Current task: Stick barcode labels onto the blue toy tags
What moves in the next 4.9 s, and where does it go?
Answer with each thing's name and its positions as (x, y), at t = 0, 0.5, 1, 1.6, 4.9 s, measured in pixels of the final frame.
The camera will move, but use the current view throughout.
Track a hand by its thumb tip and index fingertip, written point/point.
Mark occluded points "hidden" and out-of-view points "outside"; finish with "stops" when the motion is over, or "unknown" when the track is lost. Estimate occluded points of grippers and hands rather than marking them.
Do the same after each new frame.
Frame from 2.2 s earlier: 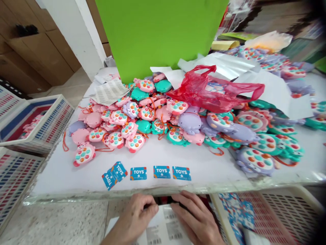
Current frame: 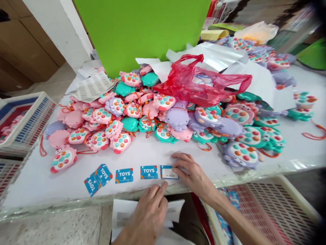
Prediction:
right hand: (174, 167)/(172, 173) (174, 167)/(173, 173) (174, 168)/(172, 173) (172, 168)/(171, 153) unknown

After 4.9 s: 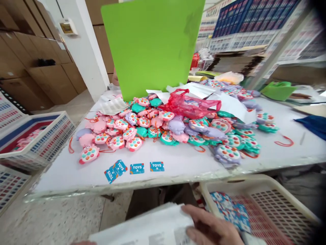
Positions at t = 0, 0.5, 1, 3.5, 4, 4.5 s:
white barcode label sheet: hidden hidden (145, 225) (152, 207) (154, 206) (149, 206)
white barcode sticker: hidden hidden hidden (181, 198) (181, 198) (174, 199)

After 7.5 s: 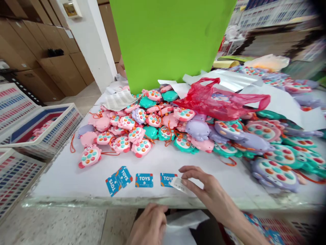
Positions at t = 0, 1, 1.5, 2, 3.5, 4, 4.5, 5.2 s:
white barcode label sheet: hidden (177, 218) (177, 219) (177, 217) (160, 226) (155, 226) (153, 222) (165, 225)
blue TOYS tag: (169, 180) (170, 178) (170, 179) (170, 178) (210, 179) stops
white barcode sticker: (179, 184) (171, 182) (171, 182) (171, 182) (211, 182) stops
right hand: (184, 178)/(182, 182) (171, 173)/(171, 180) (171, 173)/(171, 181) (172, 174)/(172, 181) (180, 213)/(173, 204) (159, 210)/(151, 206) (163, 207)/(156, 201) (170, 179)/(171, 184)

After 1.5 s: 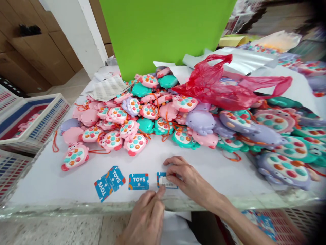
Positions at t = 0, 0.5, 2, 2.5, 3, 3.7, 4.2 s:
white barcode label sheet: (176, 229) (175, 226) (156, 241) outside (148, 235) (162, 237) outside
blue TOYS tag: (167, 180) (167, 180) (213, 181) stops
blue TOYS tag: (139, 181) (139, 181) (139, 181) (139, 181) (139, 181) (138, 183) (147, 188)
white barcode sticker: (169, 182) (168, 182) (214, 182) stops
white barcode sticker: hidden hidden hidden hidden hidden (164, 198) (171, 224)
right hand: (168, 174)/(169, 184) (169, 175)/(169, 183) (179, 224)/(172, 213) (155, 226)/(144, 221) (159, 219)/(151, 211) (168, 189)/(168, 192) (173, 212)/(164, 200)

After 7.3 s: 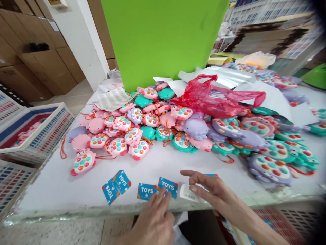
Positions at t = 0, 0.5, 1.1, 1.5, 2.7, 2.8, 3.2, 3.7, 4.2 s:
white barcode label sheet: (178, 230) (180, 227) (169, 231) (170, 231) stops
white barcode sticker: (189, 193) (185, 192) (174, 188) stops
left hand: (172, 236)/(169, 227) outside/(175, 236) (172, 233)/(173, 237) (174, 229)/(173, 233) (174, 229)/(175, 229) (174, 228)/(174, 229) (170, 229)/(175, 222) (164, 227)/(172, 229) (166, 227)/(172, 227)
right hand: (190, 183)/(193, 194) (186, 182)/(187, 189) (174, 180)/(175, 187) (174, 181)/(176, 188) (175, 181)/(175, 188) (175, 181)/(175, 188) (175, 181)/(174, 188) (176, 180)/(175, 189) (178, 178)/(172, 165)

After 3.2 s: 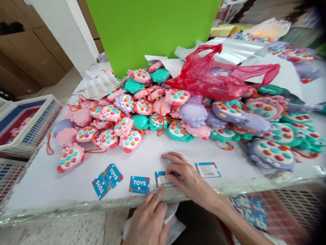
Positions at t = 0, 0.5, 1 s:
left hand: (162, 221)/(168, 213) (156, 219)/(164, 220) (158, 218)/(164, 217)
right hand: (168, 172)/(167, 180) (169, 172)/(168, 181) (171, 169)/(164, 157)

